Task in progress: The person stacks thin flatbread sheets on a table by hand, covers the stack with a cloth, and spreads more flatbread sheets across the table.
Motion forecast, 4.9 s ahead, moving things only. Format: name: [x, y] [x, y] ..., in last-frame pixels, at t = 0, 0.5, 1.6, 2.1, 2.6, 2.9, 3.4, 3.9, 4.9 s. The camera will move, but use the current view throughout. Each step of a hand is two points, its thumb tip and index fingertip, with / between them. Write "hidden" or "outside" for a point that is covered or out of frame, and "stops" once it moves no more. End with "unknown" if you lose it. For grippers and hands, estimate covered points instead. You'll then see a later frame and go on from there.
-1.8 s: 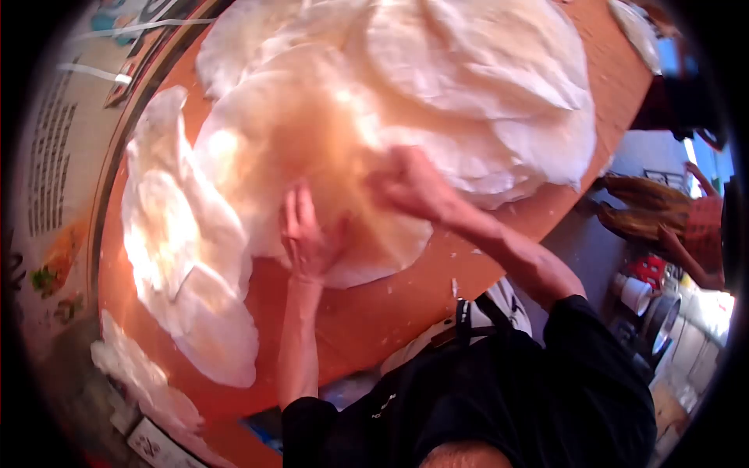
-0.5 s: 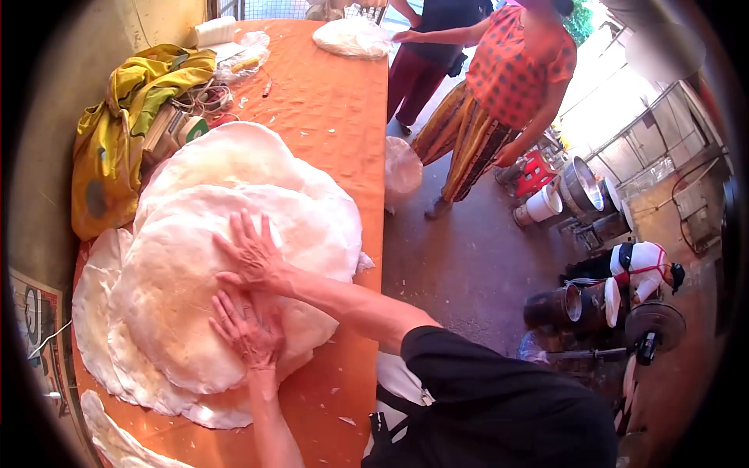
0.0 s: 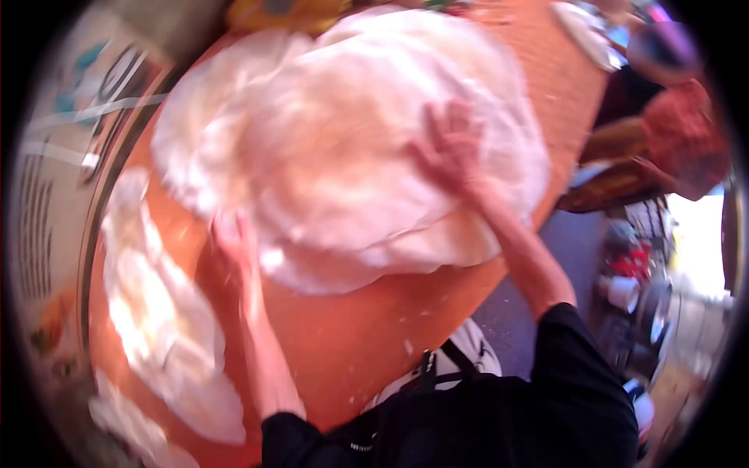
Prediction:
round flatbread sheet: [234, 152] [234, 164] [382, 82] [393, 181] stops
round flatbread sheet: [199, 105] [199, 105] [199, 105] [215, 124] [166, 103] [315, 29] [399, 86] stops
round flatbread sheet: hidden hidden hidden [241, 71] [241, 71] [241, 71] [238, 91] [229, 73] [480, 75]
left hand: [242, 211]/[226, 205] [199, 183]/[200, 191] [226, 140]/[227, 135] [179, 168]/[181, 175] [106, 43]/[119, 36] unknown

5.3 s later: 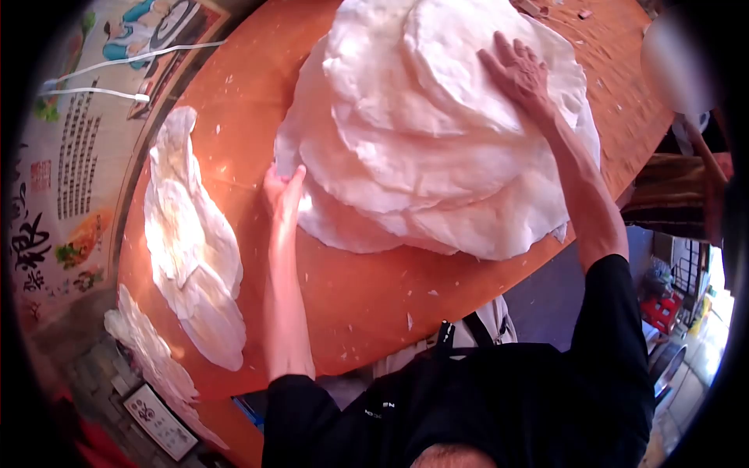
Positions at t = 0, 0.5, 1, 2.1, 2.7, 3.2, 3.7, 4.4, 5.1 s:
thin white flatbread sheet: [339, 220] [329, 211] [296, 219] [215, 248] [215, 248] [225, 240] [302, 211] [394, 240] [394, 240]
thin white flatbread sheet: [214, 316] [214, 316] [214, 316] [210, 339] [199, 324] [208, 316] [224, 318] [414, 114] [404, 127]
left hand: [299, 169]/[272, 165] [282, 169]/[272, 168] [235, 223]/[230, 202] [240, 310]/[217, 308] [214, 335]/[211, 328] [224, 353]/[225, 347] [221, 367]/[220, 352] [491, 67]/[476, 62] [247, 245]/[236, 229]
right hand: [480, 56]/[499, 34] [525, 44]/[527, 34] [404, 292]/[401, 289] [415, 177]/[425, 147] [196, 188]/[211, 184] [189, 196]/[196, 193] [294, 131]/[305, 123] [596, 108]/[619, 92] [462, 81]/[473, 48]

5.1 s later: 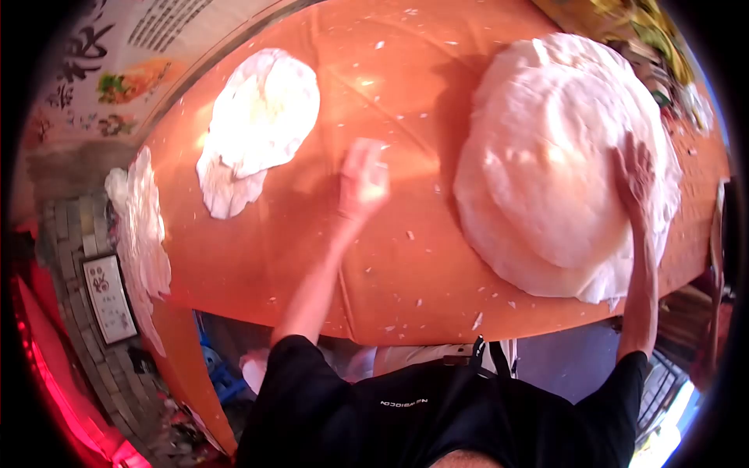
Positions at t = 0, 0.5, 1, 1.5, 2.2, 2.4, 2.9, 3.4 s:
thin round flatbread sheet: [272, 108] [266, 109] [340, 146] [276, 81] [263, 91] [376, 61] [616, 149] [656, 194]
thin round flatbread sheet: hidden hidden [242, 113] [242, 113] [256, 67] [353, 34] [620, 134] [640, 163]
small wrinkled flatbread sheet: [231, 185] [231, 185] [231, 185] [249, 183] [259, 193] [259, 186] [309, 64] [624, 146]
left hand: [375, 167]/[376, 145] [268, 155]/[271, 150] [258, 197]/[250, 177] [256, 219]/[254, 209] [271, 233]/[268, 220] [268, 232]/[269, 219] [278, 96]/[273, 79] [609, 213]/[620, 195]
right hand: [613, 152]/[630, 134] [476, 102]/[473, 107] [352, 109]/[356, 104] [249, 39]/[255, 42] [286, 71]/[292, 73] outside/[423, 2] [659, 216]/[654, 214] [675, 247]/[672, 240]

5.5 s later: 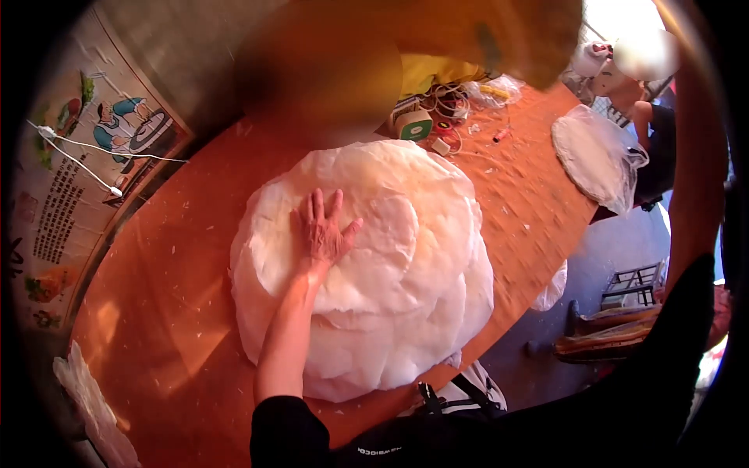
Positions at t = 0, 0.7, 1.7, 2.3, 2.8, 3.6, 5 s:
yellow patterned cloth: [410, 47] [459, 204] [502, 241] [390, 258] [284, 257] [246, 338] [261, 409]
left hand: [358, 222]/[337, 192] [356, 202]/[351, 199] [100, 141]/[118, 128] [233, 321]/[224, 300] [239, 354]/[241, 343] [229, 433]/[228, 429] [200, 449]/[189, 442]

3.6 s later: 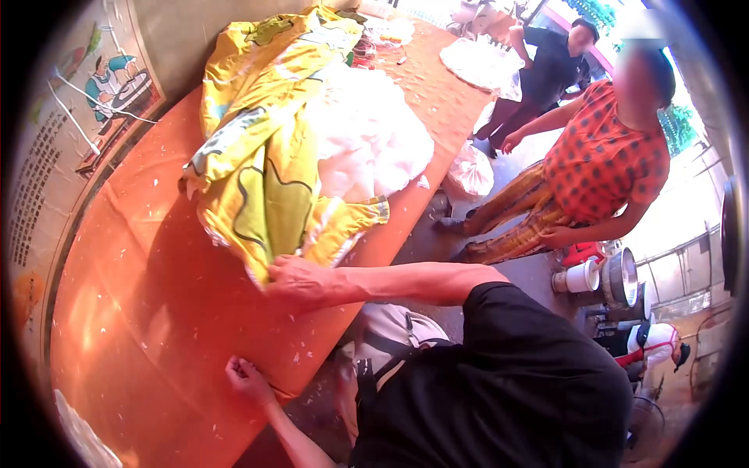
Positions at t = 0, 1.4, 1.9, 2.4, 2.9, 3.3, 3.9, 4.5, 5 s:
yellow patterned cloth: [267, 146] [276, 250] [276, 250] [276, 250] [237, 190] [257, 167] [291, 152] [349, 142] [324, 164]
left hand: [240, 359]/[237, 356] [212, 419]/[197, 415] stops
right hand: [293, 299]/[289, 288] [255, 343]/[252, 316] [255, 346]/[255, 319] [252, 331]/[258, 307] [223, 216]/[240, 221] [225, 183]/[231, 192] [337, 102]/[337, 104] [565, 28]/[569, 32] [399, 156]/[412, 135]

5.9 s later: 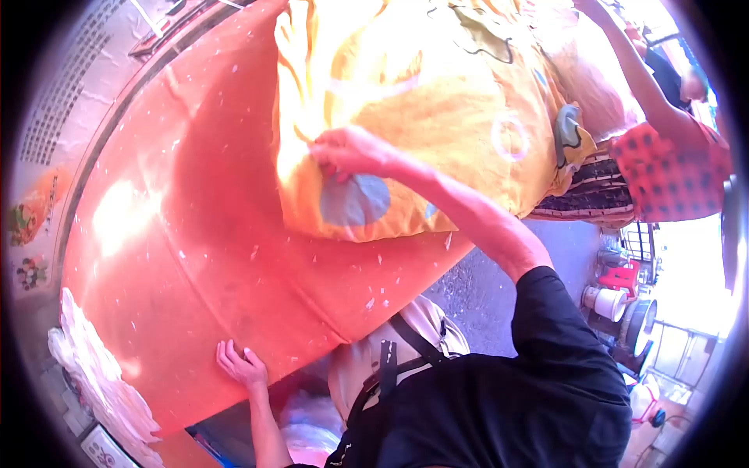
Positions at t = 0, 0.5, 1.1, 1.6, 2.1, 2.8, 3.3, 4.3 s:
yellow patterned cloth: [427, 123] [396, 73] stops
thin pale flatbread sheet: hidden hidden [137, 413] [137, 413] [129, 408] [135, 414] [130, 423] [134, 398]
left hand: [244, 348]/[230, 341] [246, 347]/[231, 342] [245, 424]/[238, 421] [191, 436]/[185, 434] [146, 416]/[140, 413] [160, 432]/[151, 424] [135, 426]/[134, 424] [127, 403]/[123, 395]
right hand: [315, 151]/[320, 154] [308, 257]/[301, 225] [274, 282]/[266, 257] [179, 382]/[167, 370] [174, 381]/[160, 369] [138, 399]/[143, 400] [132, 422]/[129, 414] [138, 378]/[139, 368]

